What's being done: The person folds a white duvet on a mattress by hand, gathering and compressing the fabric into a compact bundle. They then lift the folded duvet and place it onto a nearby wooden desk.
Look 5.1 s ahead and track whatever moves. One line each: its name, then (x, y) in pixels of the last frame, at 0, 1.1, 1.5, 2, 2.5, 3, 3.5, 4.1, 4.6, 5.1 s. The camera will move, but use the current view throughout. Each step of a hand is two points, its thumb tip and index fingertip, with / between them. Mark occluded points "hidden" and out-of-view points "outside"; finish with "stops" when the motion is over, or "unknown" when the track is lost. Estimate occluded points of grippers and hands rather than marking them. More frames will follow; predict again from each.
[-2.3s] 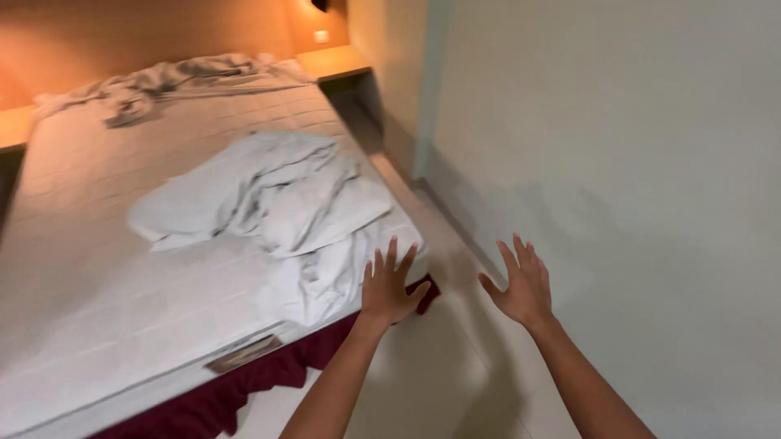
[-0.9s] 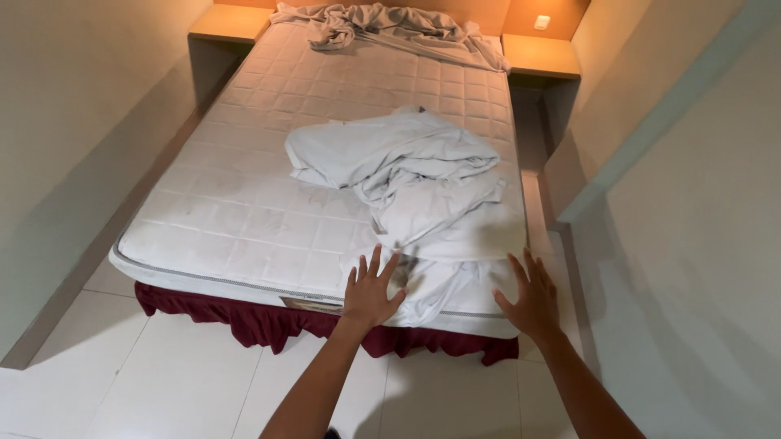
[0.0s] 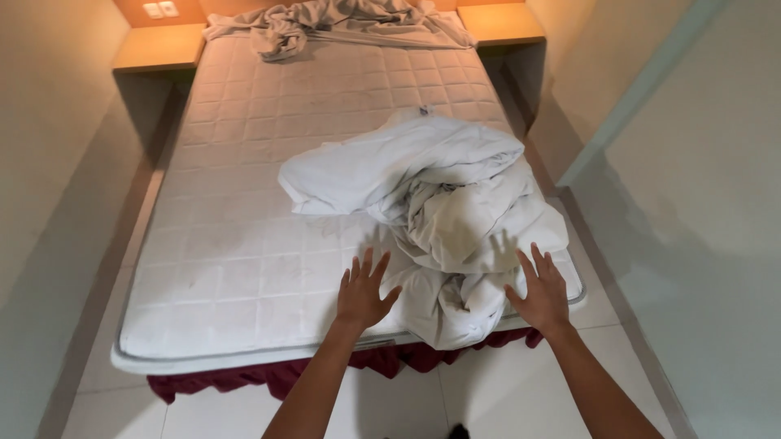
white duvet: (433, 205) (433, 205) (421, 175) (409, 162) (395, 163) (388, 170) (399, 166) (401, 181) (404, 187) (397, 196)
left hand: (399, 290)/(387, 251) (457, 262)/(441, 214) (446, 250)/(434, 208) (412, 195)/(418, 171) (374, 166)/(382, 147) (348, 151)/(355, 129) (355, 119)/(355, 107) (379, 160)/(375, 126) (376, 162)/(377, 137) (385, 164)/(393, 142)
right hand: (507, 288)/(519, 250) (463, 249)/(466, 211) (449, 234)/(445, 211) (429, 189)/(427, 166) (402, 168)/(411, 142) (384, 177)/(396, 150) (385, 167)/(395, 137) (384, 168)/(400, 145) (387, 172)/(401, 150) (425, 207)/(443, 185)

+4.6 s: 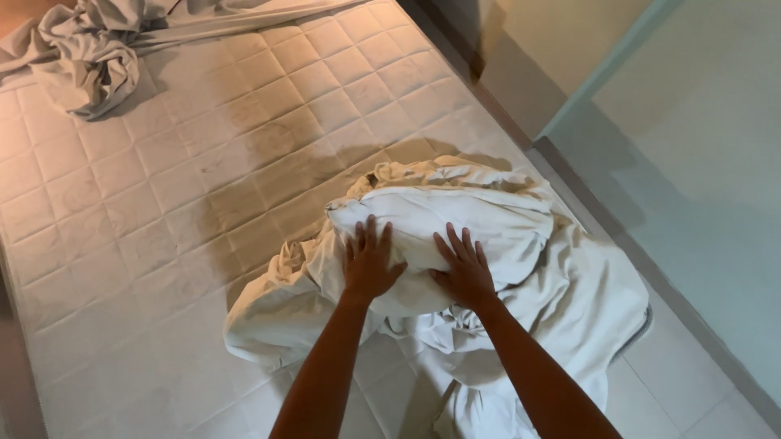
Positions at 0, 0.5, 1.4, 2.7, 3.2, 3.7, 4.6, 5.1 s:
white duvet: (445, 268) (440, 282) (440, 282) (435, 281) (444, 280) (441, 274) (444, 267) (443, 278)
left hand: (405, 264)/(387, 224) (436, 284)/(432, 244) (537, 360)/(536, 310) (526, 337)/(533, 318) (523, 331)/(543, 320) (481, 320)/(516, 298) (417, 282)/(442, 241) (407, 261)/(416, 226)
right hand: (430, 275)/(436, 235) (510, 314)/(523, 274) (592, 380)/(614, 340) (561, 374)/(567, 330) (558, 348)/(568, 307) (558, 294)/(543, 260) (490, 276)/(490, 221) (444, 290)/(448, 240)

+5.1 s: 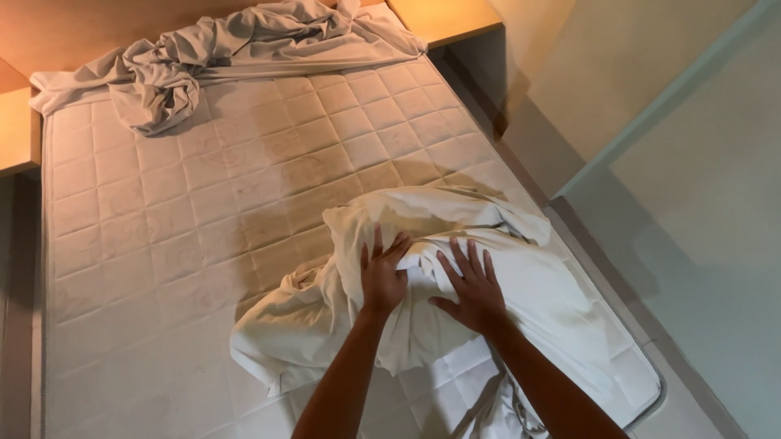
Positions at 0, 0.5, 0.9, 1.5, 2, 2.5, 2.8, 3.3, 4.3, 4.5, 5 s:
left hand: (399, 269)/(412, 237) (449, 331)/(426, 278) (442, 331)/(418, 274) (449, 344)/(429, 279) (438, 324)/(429, 271) (439, 322)/(425, 269) (457, 345)/(441, 284) (432, 314)/(432, 278) (437, 321)/(437, 272) (434, 316)/(439, 277) (449, 328)/(432, 269)
right hand: (431, 301)/(439, 253) (438, 278)/(440, 242) (438, 276)/(440, 242) (438, 272)/(442, 238) (445, 317)/(441, 267) (452, 339)/(444, 275) (455, 326)/(442, 268) (450, 311)/(447, 264) (457, 314)/(445, 275) (460, 310)/(444, 278) (453, 319)/(442, 272)

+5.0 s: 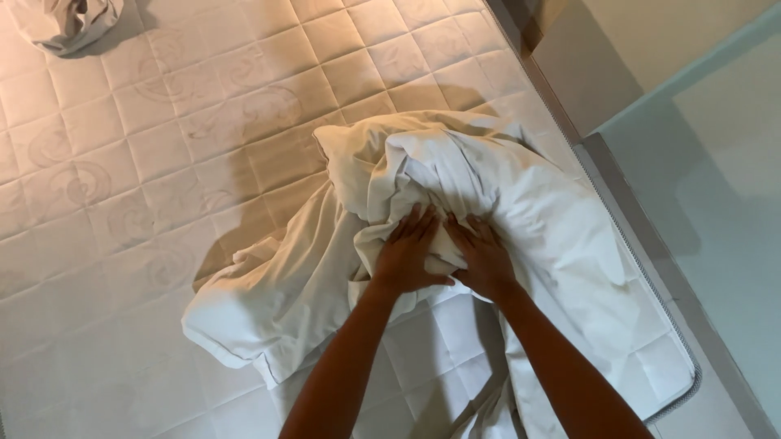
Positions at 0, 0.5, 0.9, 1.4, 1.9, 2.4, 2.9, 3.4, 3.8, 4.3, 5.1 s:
white duvet: (433, 232) (434, 230) (431, 226) (438, 233) (432, 230) (423, 239) (422, 249) (435, 251) (441, 261) (430, 308) (382, 353)
left hand: (448, 283)/(437, 217) (427, 261)/(433, 211) (422, 256)/(426, 201) (419, 239)/(429, 209) (419, 248)/(425, 218) (425, 311)/(408, 245) (404, 290)/(411, 257) (411, 296)/(422, 266) (411, 305)/(423, 277) (405, 351)/(417, 319) (324, 320)/(327, 281)
right hand: (453, 272)/(448, 221) (441, 265)/(443, 221) (433, 258)/(446, 208) (443, 253)/(443, 214) (451, 249)/(444, 221) (447, 250)/(446, 216) (432, 262)/(445, 212) (455, 262)/(447, 225) (455, 272)/(455, 237) (452, 314)/(453, 277) (358, 302)/(356, 263)

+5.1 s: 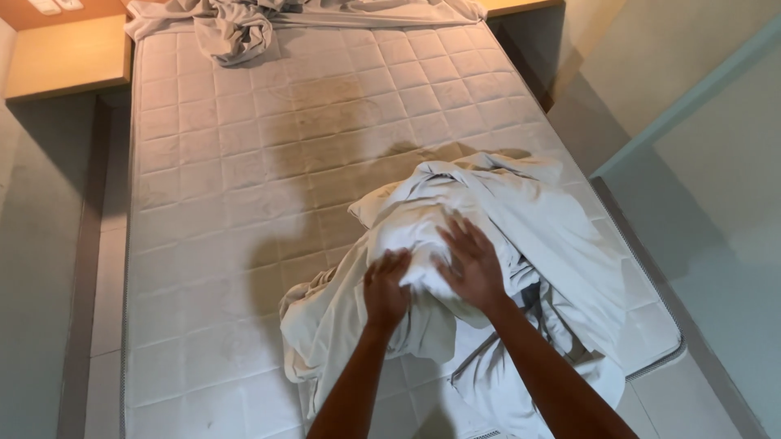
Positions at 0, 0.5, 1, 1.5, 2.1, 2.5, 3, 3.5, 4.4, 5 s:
white duvet: (464, 278) (456, 275) (461, 273) (470, 269) (475, 268) (474, 263) (489, 258) (489, 258) (489, 248) (482, 239)
left hand: (401, 286)/(408, 253) (399, 272)/(407, 245) (429, 318)/(403, 263) (429, 322)/(403, 272) (431, 321)/(410, 273) (428, 317)/(415, 276) (407, 340)/(397, 298) (388, 366)/(376, 326) (423, 343)/(421, 279) (409, 328)/(412, 282)
right hand: (436, 263)/(440, 228) (428, 290)/(428, 248) (435, 275)/(426, 245) (429, 286)/(422, 255) (432, 284)/(427, 256) (441, 295)/(439, 259) (469, 322)/(468, 285) (463, 368)/(468, 320) (424, 342)/(434, 290) (427, 307)/(417, 282)

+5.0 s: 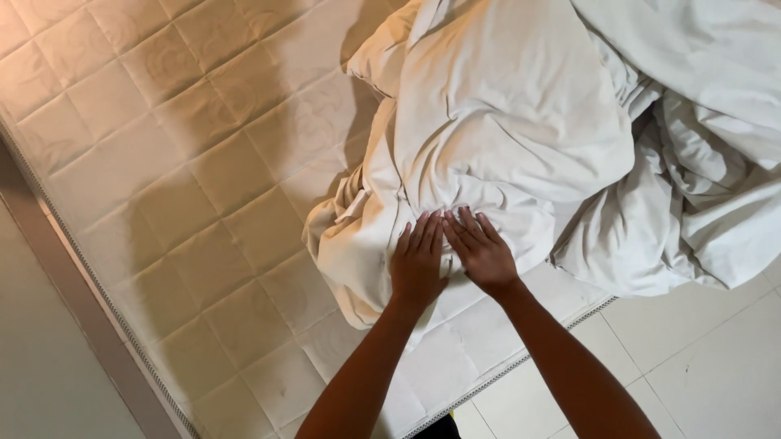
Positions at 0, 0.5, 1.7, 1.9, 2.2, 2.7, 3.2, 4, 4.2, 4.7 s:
white duvet: (537, 146) (555, 150) (563, 334) (561, 309) (586, 322) (586, 322) (586, 322) (566, 233) (569, 229) (569, 220)
left hand: (446, 274)/(439, 219) (445, 261)/(448, 238) (361, 392)/(382, 368) (364, 388)/(370, 358) (420, 367)/(413, 333) (469, 354)/(466, 313) (493, 299)/(492, 254) (488, 232)/(482, 212) (504, 281)/(492, 212) (489, 262)/(488, 212)
right hand: (464, 246)/(446, 218) (469, 278)/(452, 236) outside/(425, 400) (486, 428)/(485, 381) (558, 408)/(569, 362) (606, 387)/(633, 345) (545, 344)/(602, 299) (487, 275)/(518, 185) (498, 260)/(497, 197) (505, 260)/(500, 206)

